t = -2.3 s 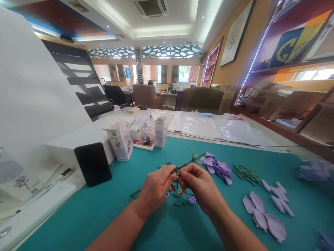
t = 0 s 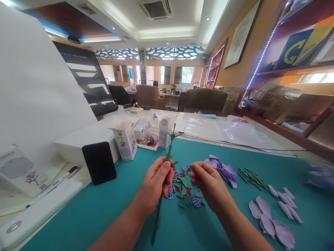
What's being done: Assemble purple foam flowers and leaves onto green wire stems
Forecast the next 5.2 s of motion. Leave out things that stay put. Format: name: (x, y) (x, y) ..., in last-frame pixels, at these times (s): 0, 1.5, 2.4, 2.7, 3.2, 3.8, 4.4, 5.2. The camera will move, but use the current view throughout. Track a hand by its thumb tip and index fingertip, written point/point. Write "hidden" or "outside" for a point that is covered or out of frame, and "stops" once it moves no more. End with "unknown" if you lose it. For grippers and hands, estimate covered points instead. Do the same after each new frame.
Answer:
green flower stem with leaves: (163, 183) (172, 201) (173, 202) (174, 202) (174, 202) (174, 199) stops
left hand: (171, 161)/(171, 172) (178, 166)/(184, 176) (184, 169)/(185, 180) (185, 169)/(185, 180) (185, 169)/(185, 180) (185, 170)/(185, 181) (186, 171)/(185, 181) (183, 168)/(184, 179)
right hand: (195, 164)/(190, 168) (192, 179)/(191, 181) (190, 172)/(188, 173) (190, 172)/(188, 174) (190, 172)/(189, 176) (190, 172)/(188, 177) (190, 174)/(188, 179) (189, 169)/(186, 173)

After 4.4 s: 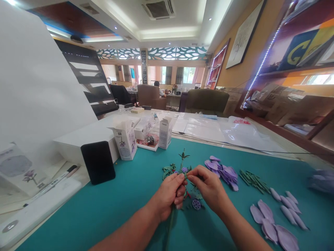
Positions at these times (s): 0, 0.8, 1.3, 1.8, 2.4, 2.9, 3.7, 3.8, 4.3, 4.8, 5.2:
green flower stem with leaves: (174, 203) (173, 201) (175, 200) (175, 202) (167, 202) (163, 201) (159, 193) (160, 193) (160, 195) (168, 198) (171, 201)
small green connector piece: hidden hidden hidden hidden hidden hidden hidden hidden hidden (186, 172) (198, 161)
left hand: (186, 172)/(185, 183) (183, 170)/(184, 181) (184, 169)/(185, 184) (185, 171)/(185, 183) (170, 159)/(175, 172) (164, 156)/(171, 168) (159, 153)/(166, 164) (159, 153)/(166, 164) (160, 154)/(167, 165) (175, 162)/(177, 175) (178, 166)/(182, 177)
right hand: (190, 175)/(188, 180) (189, 171)/(186, 175) (187, 174)/(186, 179) (186, 174)/(187, 182) (203, 162)/(201, 169) (201, 170)/(196, 168) (177, 187)/(170, 177) (172, 190)/(168, 179) (171, 189)/(166, 181) (187, 174)/(187, 175) (200, 164)/(196, 163)

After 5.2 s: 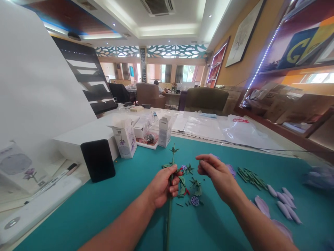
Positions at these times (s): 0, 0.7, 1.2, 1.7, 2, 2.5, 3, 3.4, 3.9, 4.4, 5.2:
small green connector piece: (197, 158) (184, 170) (183, 170) (184, 169) (184, 170) (185, 172) (184, 173) (184, 171) (185, 171) (183, 171) (181, 169)
left hand: (178, 164)/(181, 175) (181, 166)/(181, 176) (181, 167)/(182, 177) (181, 165)/(180, 176) (181, 167)/(181, 177) (183, 169)/(180, 181) (184, 170)/(181, 181) (178, 164)/(183, 178) (179, 165)/(184, 178) (178, 166)/(184, 177) (174, 162)/(183, 174)
right hand: (199, 162)/(195, 161) (185, 169)/(181, 165) (184, 169)/(181, 168) (185, 170)/(185, 171) (185, 173)/(183, 165) (187, 176)/(183, 170) (185, 177)/(182, 172) (186, 173)/(182, 169) (186, 173)/(183, 168) (185, 172)/(182, 168) (188, 168)/(186, 168)

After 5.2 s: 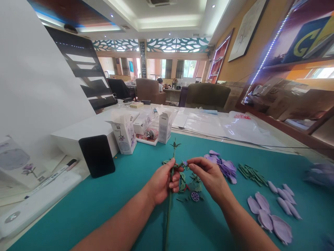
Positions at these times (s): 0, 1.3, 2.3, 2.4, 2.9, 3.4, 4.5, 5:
small green connector piece: (181, 165) (174, 161) hidden hidden hidden (184, 169) (184, 170) (184, 172)
narrow lilac petal: (272, 187) (272, 187) (271, 181) (271, 180) (250, 163) (195, 166) (192, 169) (192, 170)
left hand: (174, 158)/(183, 171) (173, 157)/(174, 166) (186, 166)/(180, 176) (185, 166)/(180, 176) (185, 169)/(180, 177) (182, 169)/(179, 175) (184, 169)/(181, 177) (186, 170)/(181, 176)
right hand: (189, 164)/(186, 165) (203, 155)/(200, 156) (275, 180)/(269, 176) (272, 182)/(268, 179) (246, 166)/(244, 163) (194, 166)/(194, 163) (192, 169)/(190, 167) (191, 171)/(189, 169)

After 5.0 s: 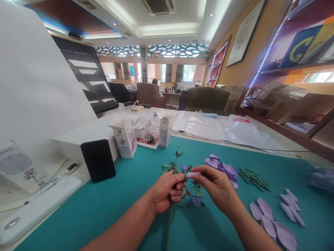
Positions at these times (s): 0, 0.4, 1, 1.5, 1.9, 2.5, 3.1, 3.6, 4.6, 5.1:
green flower stem with leaves: (172, 200) (172, 200) (176, 199) (176, 209) (175, 212) (175, 208) (177, 210) (175, 208) stops
narrow lilac petal: (193, 175) (195, 176) (203, 173) (203, 181) (199, 177) (200, 175) (202, 179) (197, 178) (186, 173) (186, 173)
narrow lilac petal: hidden hidden hidden hidden hidden hidden (289, 211) (226, 177) (195, 177) (194, 177)
left hand: (187, 175)/(182, 180) (188, 177)/(181, 181) (190, 174)/(183, 181) (188, 176)/(183, 184) (179, 165)/(184, 177) (175, 161)/(181, 174) (181, 167)/(186, 179) (185, 172)/(184, 181) stops
right hand: (192, 175)/(190, 174) (190, 177)/(188, 176) (192, 174)/(189, 167) (271, 200)/(261, 191) outside (318, 235)/(309, 235) (292, 222)/(292, 228) (230, 178)/(224, 179) (194, 178)/(196, 182) (194, 178)/(195, 181)

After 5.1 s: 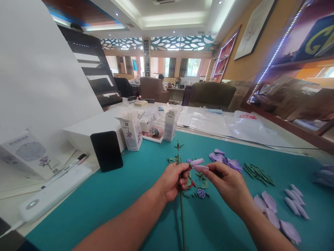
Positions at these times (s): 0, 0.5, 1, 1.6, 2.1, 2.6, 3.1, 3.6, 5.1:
small green connector piece: (189, 165) (189, 166) (189, 165) (190, 165) (191, 166) (193, 167) (189, 164) (191, 164) (201, 181)
narrow lilac petal: (197, 162) (197, 163) (197, 163) (197, 161) (198, 163) (200, 163) (196, 159) (197, 160) (212, 185)
narrow lilac petal: (201, 169) (201, 170) (200, 170) (200, 169) (202, 168) (202, 167) (198, 163) (199, 164) (211, 179)
left hand: (192, 163)/(188, 169) (192, 164)/(186, 171) (192, 164)/(186, 171) (191, 164)/(187, 170) (193, 164)/(188, 171) (194, 165)/(189, 172) (188, 163)/(187, 169) (189, 163)/(188, 169) (201, 179)/(194, 183)
right hand: (201, 169)/(201, 173) (201, 170)/(200, 174) (201, 170)/(200, 175) (202, 168)/(199, 172) (204, 168)/(205, 171) (205, 167)/(205, 169) (235, 159)/(230, 161) (266, 195)/(258, 192) (220, 166)/(213, 169)

